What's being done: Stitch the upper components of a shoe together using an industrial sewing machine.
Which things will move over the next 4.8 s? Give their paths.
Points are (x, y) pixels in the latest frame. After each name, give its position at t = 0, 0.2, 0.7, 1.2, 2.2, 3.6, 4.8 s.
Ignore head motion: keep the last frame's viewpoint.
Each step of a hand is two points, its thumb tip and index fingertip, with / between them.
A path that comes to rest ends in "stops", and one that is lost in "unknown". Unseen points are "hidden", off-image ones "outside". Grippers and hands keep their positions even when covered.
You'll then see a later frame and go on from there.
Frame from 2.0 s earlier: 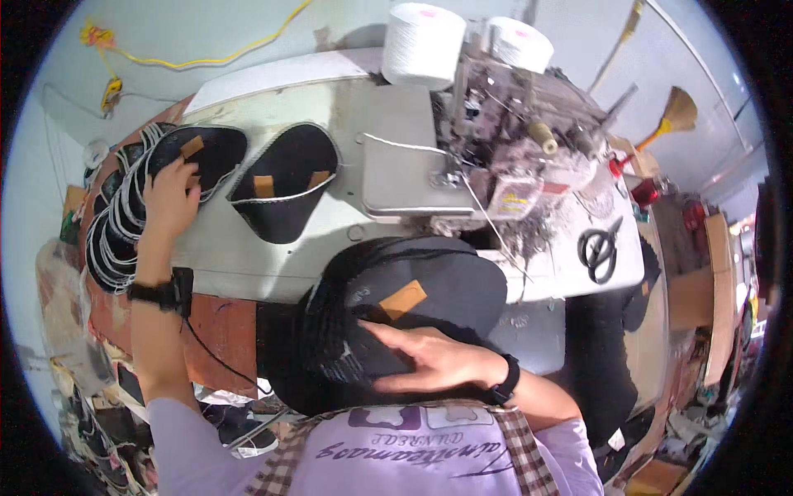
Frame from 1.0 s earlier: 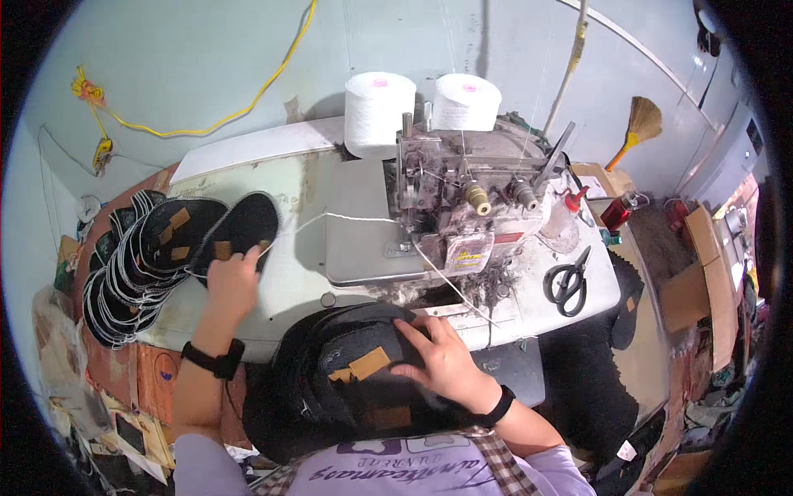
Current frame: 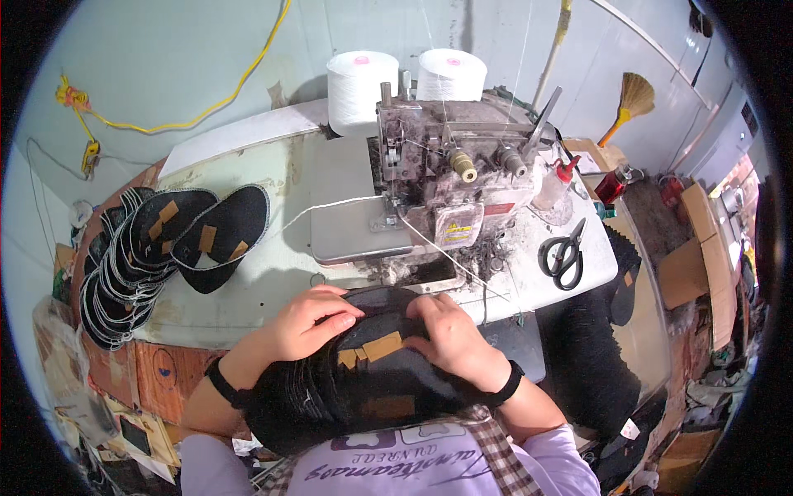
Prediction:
black fabric piece with tan tabs: (399, 350) (411, 348) (370, 296) (336, 227) (371, 233) (333, 243) (239, 222)
black fabric piece with tan tabs: hidden hidden hidden (391, 350) (391, 350) (391, 350) (367, 235)
left hand: (356, 319)/(365, 312) (342, 317)/(347, 307) (298, 249)/(325, 244) (271, 151)/(301, 159) (327, 293)/(334, 298) (308, 292)/(318, 266) (296, 200)/(330, 198)
right hand: (419, 341)/(417, 315) (439, 321)/(435, 306) (408, 267)/(404, 240) (393, 265)/(383, 251) (406, 304)/(394, 283) (414, 263)/(399, 244) (415, 258)/(404, 237)

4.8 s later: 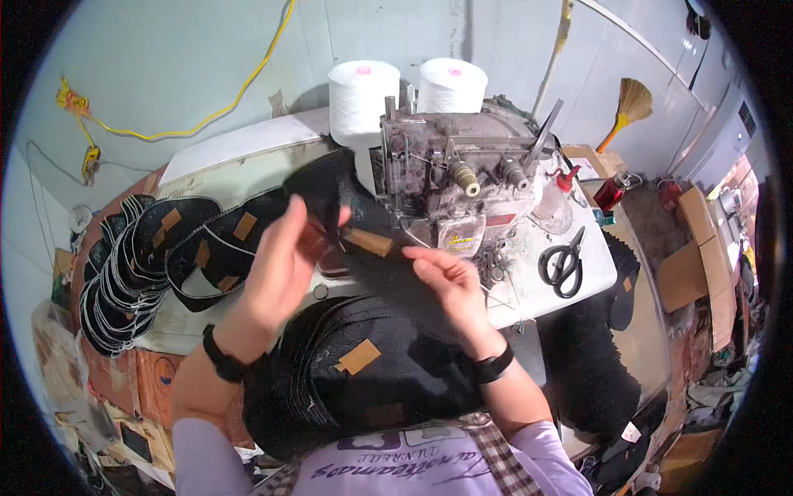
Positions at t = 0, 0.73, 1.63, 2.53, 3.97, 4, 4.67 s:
black fabric piece with tan tabs: (372, 248) (343, 245) (359, 242) (328, 233) (259, 212) stops
black fabric piece with tan tabs: (390, 357) (390, 357) (390, 357) (390, 357) (329, 243) (323, 251) (390, 199)
left hand: (301, 213)/(334, 210) (332, 347)/(340, 329) (292, 200)/(321, 208) (356, 284)/(351, 264) (247, 250)/(266, 239) (258, 270)/(276, 253) (342, 301)/(345, 277)
right hand: (418, 270)/(407, 248) (407, 297)/(392, 275) (417, 301)/(404, 270) (399, 323)/(402, 301) (388, 276)/(374, 256) (390, 284)/(374, 263) (391, 330)/(384, 318)

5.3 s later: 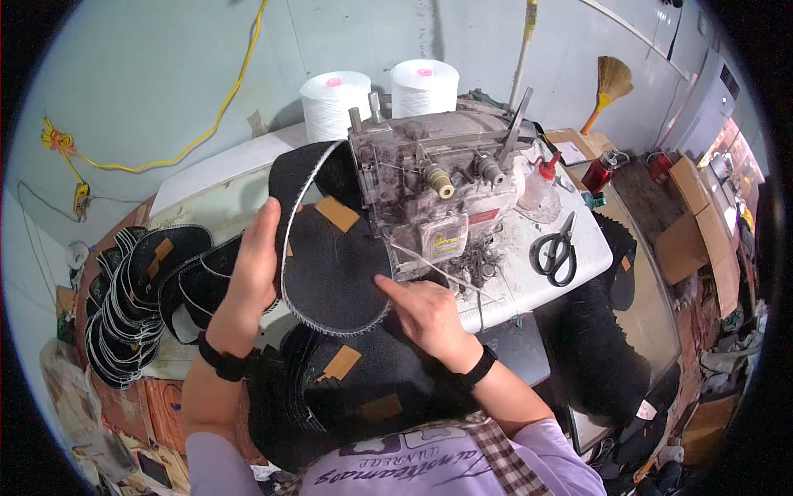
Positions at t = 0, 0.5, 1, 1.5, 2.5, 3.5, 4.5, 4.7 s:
black fabric piece with tan tabs: (332, 246) (305, 275) (293, 191) (254, 237) stops
black fabric piece with tan tabs: (374, 368) (374, 368) (374, 368) (376, 363) (305, 222) (407, 218) (308, 275) (309, 237)
left hand: (266, 200)/(299, 207) (313, 312)/(322, 315) (282, 229)/(277, 256) (336, 338)/(344, 325) (217, 195)/(238, 192) (296, 270)/(328, 274) (322, 325)/(329, 325) (341, 271)/(334, 257)
right hand: (404, 301)/(387, 275) (403, 279)/(390, 264) (373, 343)/(369, 323) (393, 341)/(396, 326) (363, 290)/(349, 275) (391, 326)/(386, 312) (397, 277)/(388, 266) (374, 323)/(371, 310)

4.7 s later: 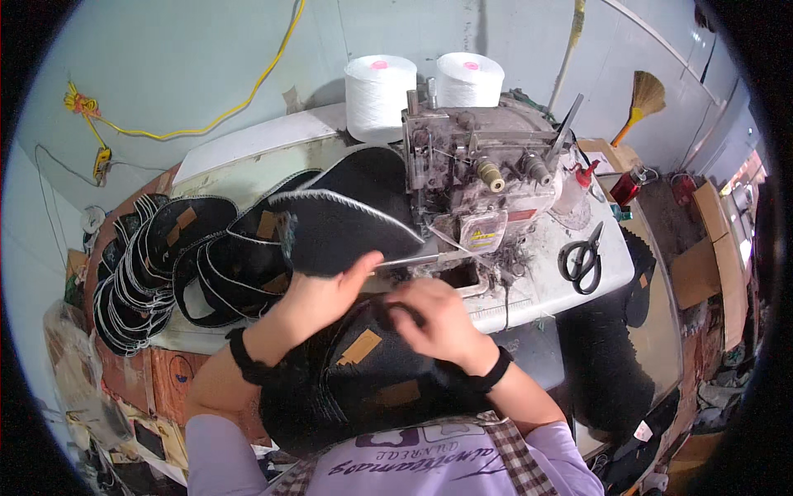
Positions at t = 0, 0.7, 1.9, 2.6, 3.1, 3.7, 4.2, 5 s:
black fabric piece with tan tabs: (349, 217) (280, 217) (280, 217) (280, 217) hidden hidden hidden hidden
black fabric piece with tan tabs: (387, 353) (398, 282) (398, 223) (382, 242) (336, 232) (324, 173) (298, 222) (298, 222)
left hand: (378, 255)/(371, 239) (323, 258)/(349, 236) (360, 299)/(369, 289) (317, 186)/(351, 202) (312, 277)/(323, 271) (312, 213)/(311, 231) (362, 327)/(365, 303) (353, 306)/(355, 300)
right hand: (404, 311)/(402, 297) (456, 267)/(450, 248) (438, 302)/(431, 280) (435, 297)/(427, 269) (429, 270)/(420, 249) (412, 317)/(413, 306) (401, 321)/(398, 304) outside

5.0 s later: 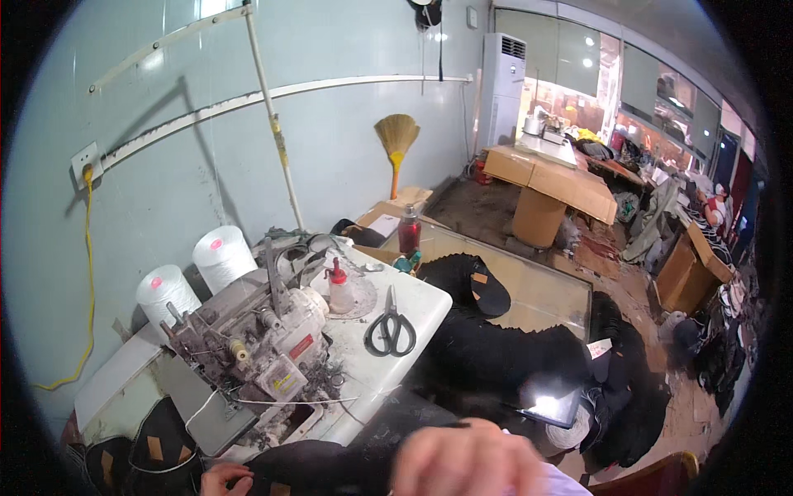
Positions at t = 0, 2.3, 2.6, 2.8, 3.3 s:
black fabric piece with tan tabs: (164, 444) (164, 444) (146, 433) (143, 431) (149, 434)

